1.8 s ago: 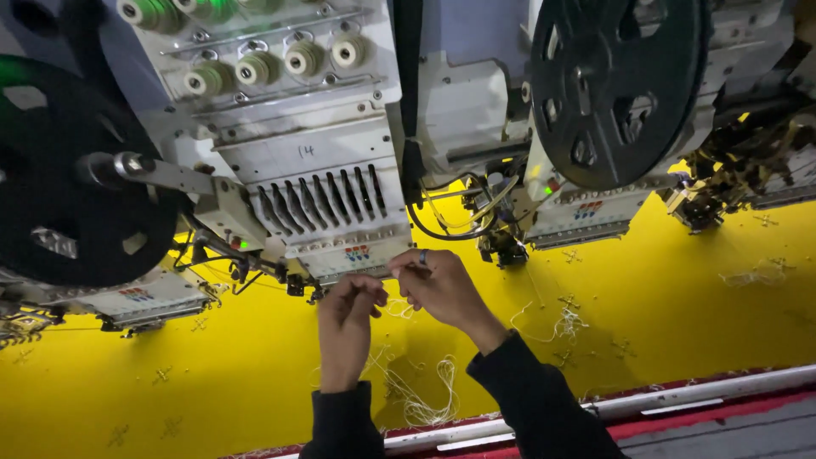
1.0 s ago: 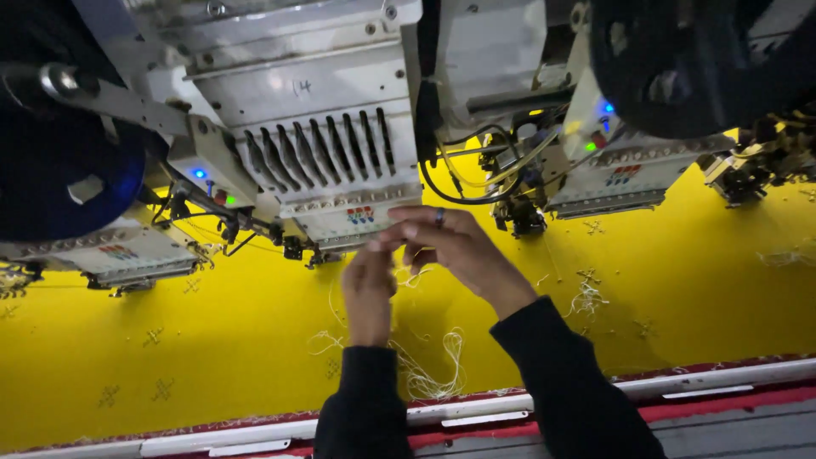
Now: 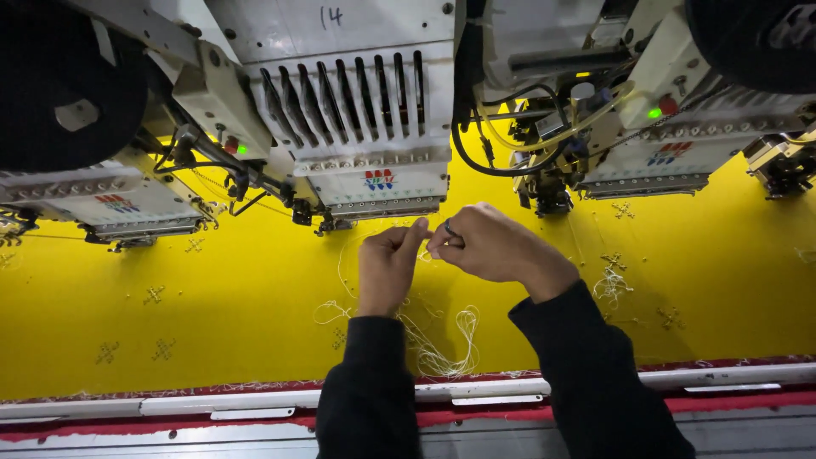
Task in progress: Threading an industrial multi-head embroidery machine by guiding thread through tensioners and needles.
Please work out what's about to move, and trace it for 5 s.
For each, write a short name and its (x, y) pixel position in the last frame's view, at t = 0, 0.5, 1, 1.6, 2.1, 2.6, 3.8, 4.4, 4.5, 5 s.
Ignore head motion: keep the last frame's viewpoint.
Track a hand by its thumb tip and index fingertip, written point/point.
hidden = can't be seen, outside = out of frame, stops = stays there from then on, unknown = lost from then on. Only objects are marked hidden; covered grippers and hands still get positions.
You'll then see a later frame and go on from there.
thin white embroidery thread: (427, 238) (432, 249) (432, 232) (427, 211) (425, 213) (425, 214) (429, 214) (420, 225) (420, 234) (429, 246)
left hand: (421, 225)/(428, 239) (430, 240)/(430, 256) (433, 235)/(428, 237) (416, 218)/(420, 221) (417, 219)/(419, 220) (417, 220)/(419, 220) (419, 228)/(426, 220) (419, 233)/(422, 230) (417, 239)/(421, 237) (402, 235)/(405, 234)
right hand: (438, 245)/(453, 264) (442, 242)/(454, 256) (449, 224)/(435, 217) (446, 203)/(439, 196) (442, 209)/(434, 202) (443, 208)/(436, 204) (442, 208)/(436, 200) (442, 216)/(429, 210) (437, 233)/(422, 231) (440, 231)/(438, 231)

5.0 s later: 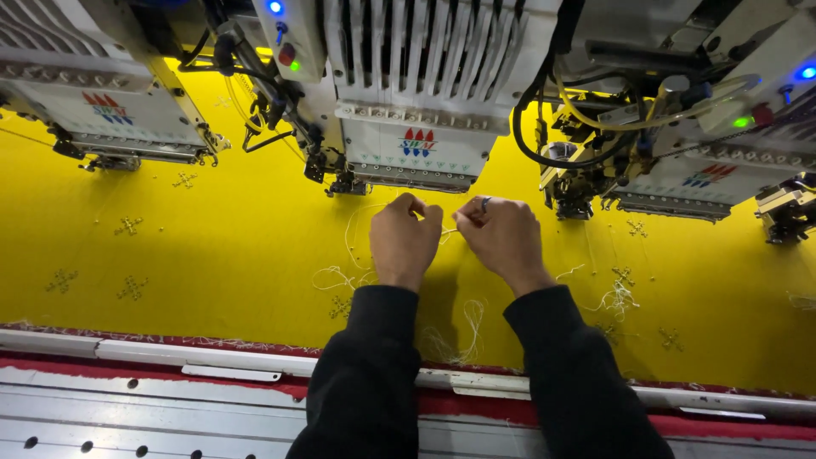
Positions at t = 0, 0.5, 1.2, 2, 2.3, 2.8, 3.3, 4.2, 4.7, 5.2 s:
thin white embroidery thread: (449, 229) (455, 221) (452, 213) (452, 210) (456, 209) (455, 205) (459, 214) (435, 229) (443, 238) (441, 235)
left hand: (425, 213)/(426, 213) (446, 210)/(443, 198) (445, 212)/(441, 191) (448, 208)/(449, 205) (449, 213)/(445, 226) (448, 210)/(445, 195) (445, 209)/(444, 205) (401, 232)/(402, 227) (446, 235)/(444, 231) (435, 226)/(439, 233)
right hand: (463, 216)/(460, 216) (469, 201)/(473, 213) (466, 204)/(467, 208) (467, 209)/(466, 210) (469, 205)/(468, 202) (467, 197)/(469, 197) (472, 204)/(468, 194) (463, 199)/(436, 177) (454, 199)/(436, 183) (444, 204)/(431, 191)

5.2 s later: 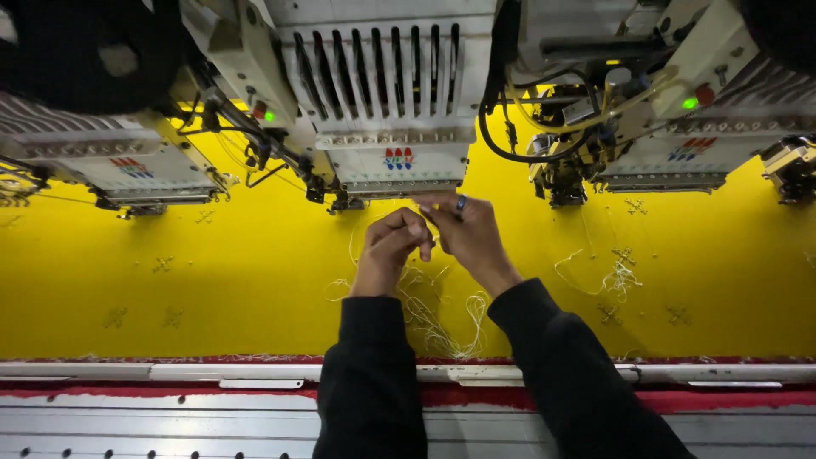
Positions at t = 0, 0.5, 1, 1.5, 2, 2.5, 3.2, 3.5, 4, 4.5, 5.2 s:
left hand: (420, 231)/(425, 237) (453, 317)/(435, 297) outside/(506, 433) outside outside unknown
right hand: (430, 208)/(417, 198) (460, 345)/(425, 302) outside outside outside unknown

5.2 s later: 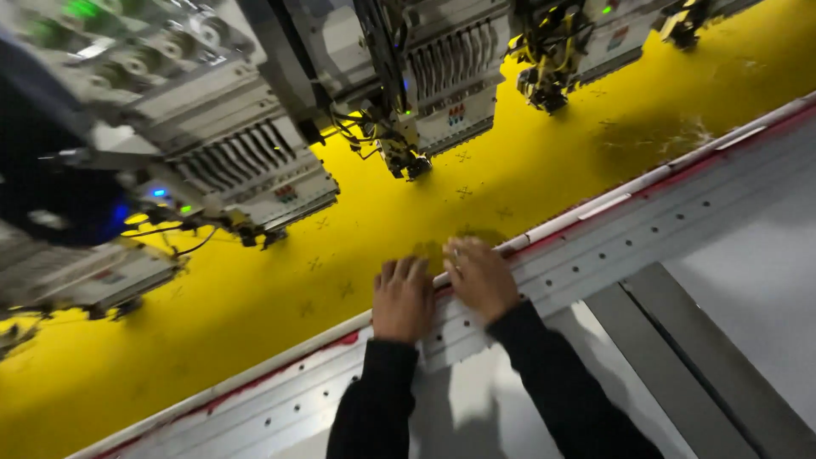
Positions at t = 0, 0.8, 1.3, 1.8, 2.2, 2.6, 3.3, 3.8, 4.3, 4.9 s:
thin white embroidery thread: hidden (424, 176) (426, 183) (426, 180) (427, 178) (429, 178) (453, 176) (446, 181) (447, 184) (431, 181)
left hand: (432, 282)/(428, 261) (424, 186)/(420, 189) (425, 192)/(429, 179) (431, 193)/(427, 202) (429, 188)/(427, 197) (430, 182)/(425, 192) (459, 178)/(453, 185) (452, 189)/(448, 201) (443, 191)/(441, 200) (432, 186)/(430, 181)
right hand: (442, 261)/(447, 248) (432, 173)/(434, 167) (429, 174)/(429, 181) (423, 167)/(427, 168) (431, 169)/(432, 176) (427, 169)/(433, 174) (447, 156)/(441, 156) (445, 167)/(441, 164) (454, 171)/(449, 170) (439, 182)/(432, 184)

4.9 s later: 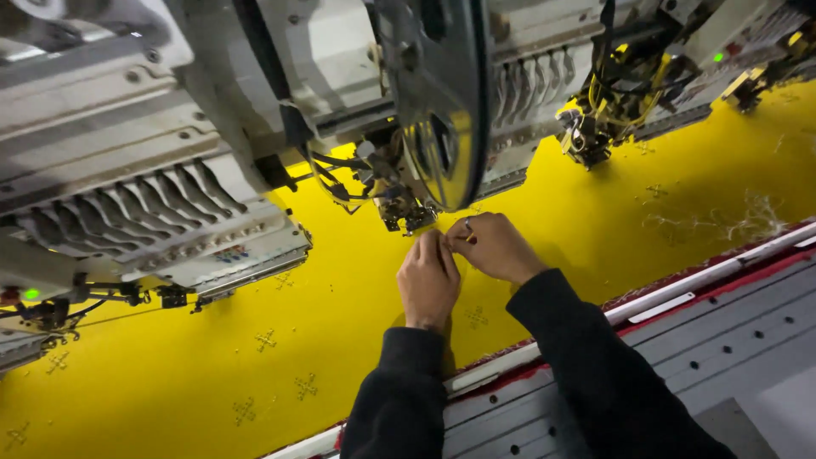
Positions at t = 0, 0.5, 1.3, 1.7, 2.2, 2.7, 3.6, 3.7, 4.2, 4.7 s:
thin white embroidery thread: (444, 237) (468, 238) (457, 224) (444, 233) (450, 242) (438, 257) (437, 244) (436, 241) (442, 219) (440, 216)
left hand: (444, 245)/(442, 237) (465, 261)/(456, 280) (460, 239)/(452, 261) (438, 222)/(444, 213) (449, 226)/(452, 248) (433, 220)/(431, 248) (442, 238)/(435, 231) (439, 232)/(433, 229) (436, 220)/(441, 226) (436, 220)/(441, 227)
right hand: (453, 239)/(443, 239) (476, 211)/(470, 204) (451, 201)/(451, 193) (443, 239)/(440, 239) (456, 210)/(446, 202) (444, 248)/(437, 250) (452, 239)/(443, 230) (449, 231)/(442, 224) (451, 219)/(446, 211) (451, 217)/(446, 208)

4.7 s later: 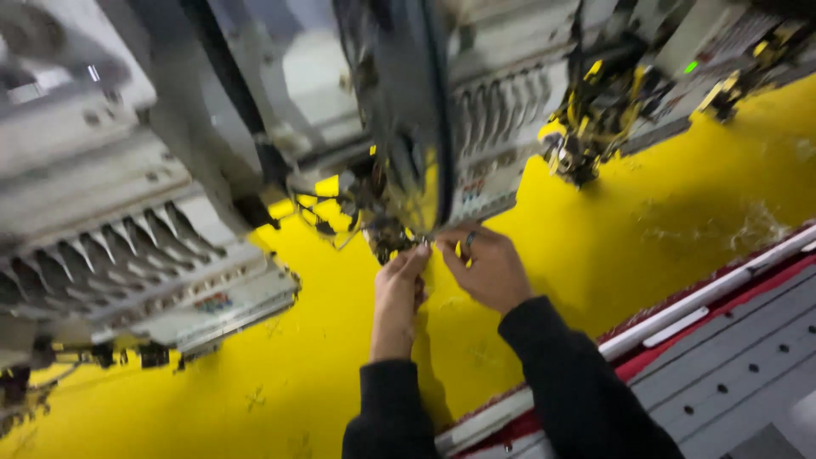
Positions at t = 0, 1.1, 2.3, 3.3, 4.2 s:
thin white embroidery thread: (431, 244) (430, 249) (433, 261) stops
left hand: (427, 248)/(433, 256) (425, 252)/(420, 262) (437, 262)/(443, 265) stops
right hand: (442, 243)/(436, 235) (442, 245)/(436, 240) outside outside outside

